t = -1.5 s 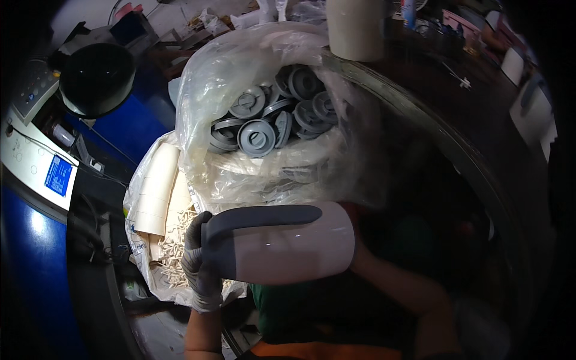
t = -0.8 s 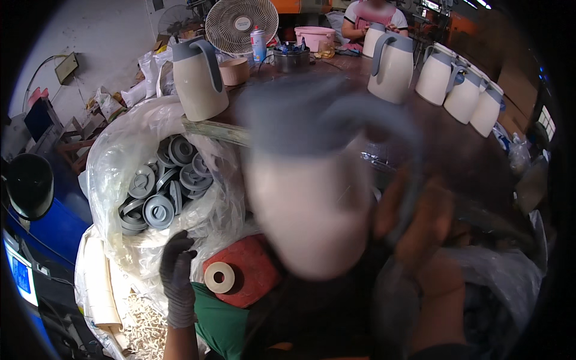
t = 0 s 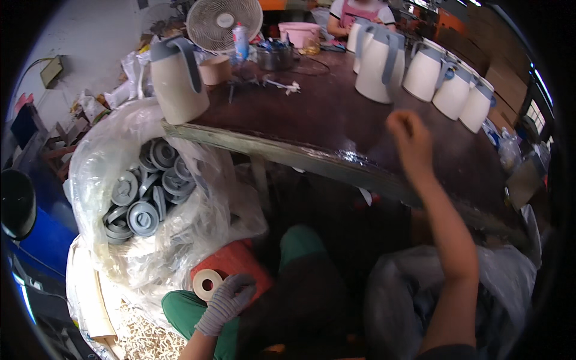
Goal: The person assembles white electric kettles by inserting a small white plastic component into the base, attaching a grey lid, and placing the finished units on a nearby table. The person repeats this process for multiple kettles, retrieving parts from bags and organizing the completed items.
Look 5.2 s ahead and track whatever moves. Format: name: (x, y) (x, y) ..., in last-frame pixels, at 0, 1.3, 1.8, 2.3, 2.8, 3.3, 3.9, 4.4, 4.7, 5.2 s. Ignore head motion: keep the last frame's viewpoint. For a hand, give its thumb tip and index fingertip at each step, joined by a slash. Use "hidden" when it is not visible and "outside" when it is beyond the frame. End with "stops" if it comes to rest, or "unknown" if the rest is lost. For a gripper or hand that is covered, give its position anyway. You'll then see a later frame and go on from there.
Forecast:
clear plastic bag of grey kettle tops: (441, 301) (455, 343) (418, 324) (417, 302) (415, 305) (407, 290) (407, 298) (370, 298) stops
left hand: (254, 290)/(255, 283) (390, 356)/(400, 344) (337, 330)/(341, 316) (356, 282)/(346, 267) (371, 263)/(367, 254) (357, 280)/(362, 269) (352, 251)/(357, 247) (274, 295)/(276, 282) outside outside
right hand: (395, 125)/(396, 122) (524, 283)/(535, 266) (466, 271)/(468, 268) (436, 222)/(444, 221) (375, 355)/(392, 343) (347, 305)/(349, 302) outside (289, 312)/(297, 313) (255, 319)/(263, 320) (246, 324)/(250, 325)

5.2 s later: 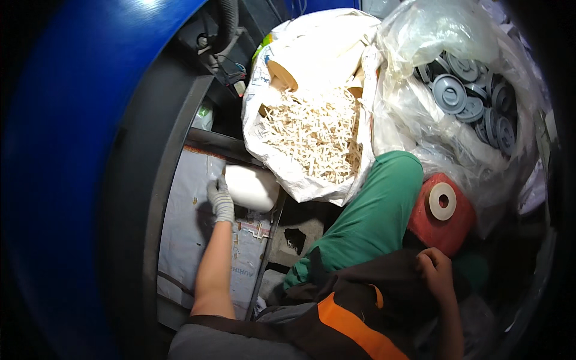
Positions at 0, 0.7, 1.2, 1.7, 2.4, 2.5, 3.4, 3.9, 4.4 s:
white plastic kettle body: (250, 188) (424, 270) (415, 282) (425, 260) (427, 278) (427, 276) (418, 281) (413, 283) (415, 289)
small white plastic sprue: (219, 173) (424, 249) (430, 245) hidden hidden hidden hidden hidden hidden
grey kettle top with spout and handle: hidden hidden hidden hidden (456, 353) (466, 345) (447, 244) (444, 252) (444, 258)
left hand: (227, 174)/(228, 176) (413, 250)/(413, 250) (414, 288)/(415, 269) (405, 184)/(414, 165) (442, 242)/(448, 247) (443, 244)/(449, 250) (451, 207)/(454, 230) (452, 262)/(454, 247) (445, 264)/(450, 251)
right hand: (425, 258)/(421, 261) (422, 288)/(439, 268) (414, 297)/(429, 288) (419, 271)/(434, 257) (434, 350)/(437, 352) (450, 345)/(455, 347) (470, 274)/(471, 259) (459, 277)/(461, 263) (464, 272)/(448, 277)

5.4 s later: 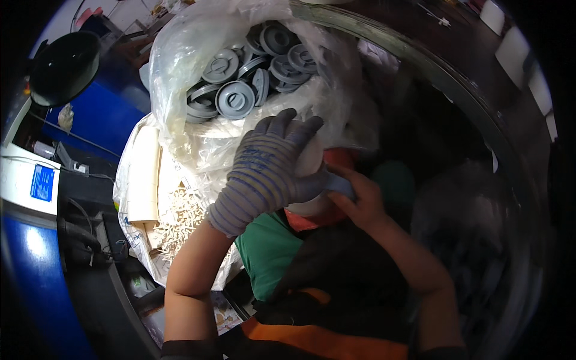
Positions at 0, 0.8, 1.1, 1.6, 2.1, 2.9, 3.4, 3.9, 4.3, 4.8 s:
white plastic kettle body: (309, 200) (313, 200) (322, 214) (352, 192) (322, 188) (330, 194) (307, 213) (275, 209) (260, 190) (277, 208)
grey kettle top with spout and handle: (326, 180) (315, 170) (332, 151) (394, 143) (335, 164) (361, 141) (274, 181) (224, 193) (205, 189) (223, 203)
cream-coloured ring block: (304, 151) (281, 131) (289, 173) (300, 182) (225, 113) (287, 166) (289, 175) (291, 183) stops
round grey kettle base cap: (302, 58) (302, 58) (302, 58) (302, 58) (302, 58) (302, 58) (302, 58) (311, 59) (296, 88) (318, 188)
left hand: (318, 176)/(313, 117) (293, 145)/(281, 103) (289, 167)/(284, 152) (302, 193)/(296, 166) (238, 130)/(209, 87) (298, 170)/(285, 146) (271, 185)/(273, 178) (202, 196)/(228, 194) (195, 198)/(216, 190) (207, 200)/(226, 190)
right hand: (332, 194)/(335, 168) (348, 193)/(350, 188) (362, 174)/(360, 183) (392, 182)/(398, 178) (355, 197)/(356, 191) (376, 188)/(375, 186) (326, 174)/(325, 174) (308, 65)/(316, 55) (299, 94)/(297, 79) (326, 212)/(316, 162)

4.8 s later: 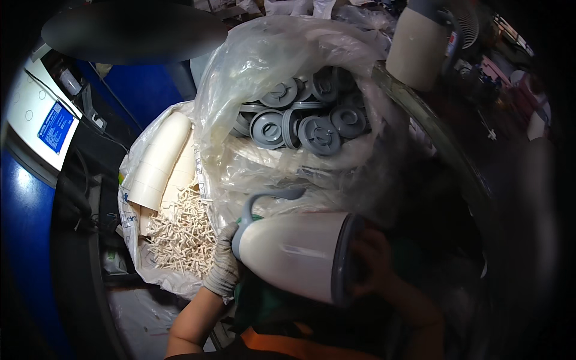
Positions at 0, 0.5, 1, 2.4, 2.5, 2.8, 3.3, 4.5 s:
white plastic kettle body: (292, 255) (313, 307) (540, 239) hidden hidden hidden hidden hidden
grey kettle top with spout and handle: (243, 232) (295, 286) hidden hidden hidden hidden hidden hidden
white plastic kettle body: hidden hidden hidden (176, 315) (176, 315) (185, 315) (151, 306) (268, 327)
small white plastic sprue: hidden hidden hidden hidden hidden (164, 321) (121, 289) hidden
left hand: (229, 225)/(248, 220) (269, 262)/(273, 251) (292, 269)/(296, 261) (174, 250)/(170, 246) (155, 253)/(150, 250) (183, 311)/(164, 309) (127, 297)/(133, 300) (265, 300)/(273, 276)
right hand: (341, 276)/(351, 234) (335, 296)/(327, 281) unknown

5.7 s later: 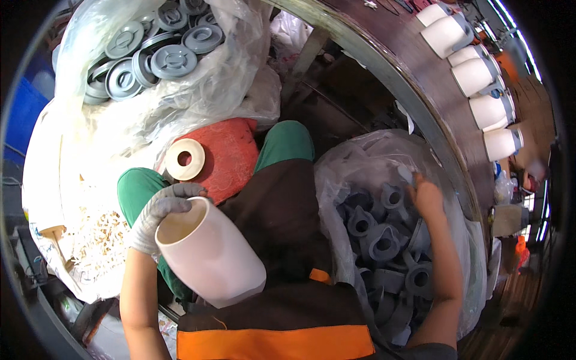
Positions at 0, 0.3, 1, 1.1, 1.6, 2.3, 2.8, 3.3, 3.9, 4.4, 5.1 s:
cream-coloured ring block: (184, 159) (184, 159) (184, 159) (184, 159) (184, 159) (184, 159) (161, 141) (189, 113) (204, 125) (178, 123) (186, 158)
white plastic kettle body: (211, 252) (214, 256) (210, 262) (207, 263) (218, 266) (224, 274) (230, 173) (200, 176) (209, 180) (231, 172) (132, 167)
grey kettle top with spout and handle: (407, 177) (245, 150) (193, 188) (191, 192) (182, 213) (191, 223) (275, 103) (218, 144) (231, 152) (217, 100) (68, 150)
left hand: (185, 207)/(199, 192) (207, 199)/(223, 170) (172, 212)/(195, 188) (153, 219)/(198, 190) (172, 226)/(203, 192) (196, 217)/(208, 201) (178, 145)/(152, 122) (207, 138)/(194, 78) (214, 144)/(212, 83) (175, 130)/(172, 122) (84, 196)/(104, 185)
right hand: (410, 191)/(417, 178) (320, 199)/(314, 188) (244, 177)/(235, 164) (242, 176)/(232, 165) (239, 192)/(232, 175) (234, 199)/(246, 208) (311, 116)/(304, 126) (234, 168)/(240, 141) (237, 179)/(245, 169) (274, 130)/(277, 137) (174, 71)/(180, 54)

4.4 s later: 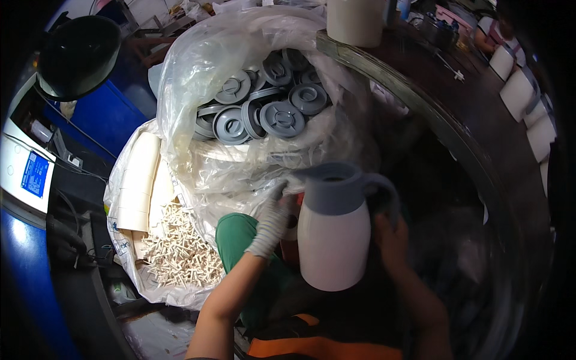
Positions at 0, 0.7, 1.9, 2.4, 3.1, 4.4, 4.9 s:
cream-coloured ring block: (292, 187) (294, 221) stops
white plastic kettle body: (333, 245) (246, 222) (298, 297) (517, 167) (534, 124) hidden hidden
grey kettle top with spout and handle: (335, 187) (188, 197) (234, 307) hidden hidden hidden hidden
left hand: (288, 193)/(285, 183) (186, 225)/(207, 219) (226, 263)/(234, 246) (264, 244)/(269, 233) (296, 256)/(289, 255) (302, 255)/(295, 253) (205, 203)/(197, 189)
right hand: (376, 215)/(377, 221) (286, 127)/(291, 111) (334, 236)/(324, 220) (541, 223)/(534, 196) (500, 161)/(505, 161) (508, 161)/(507, 148) (515, 155)/(514, 153)

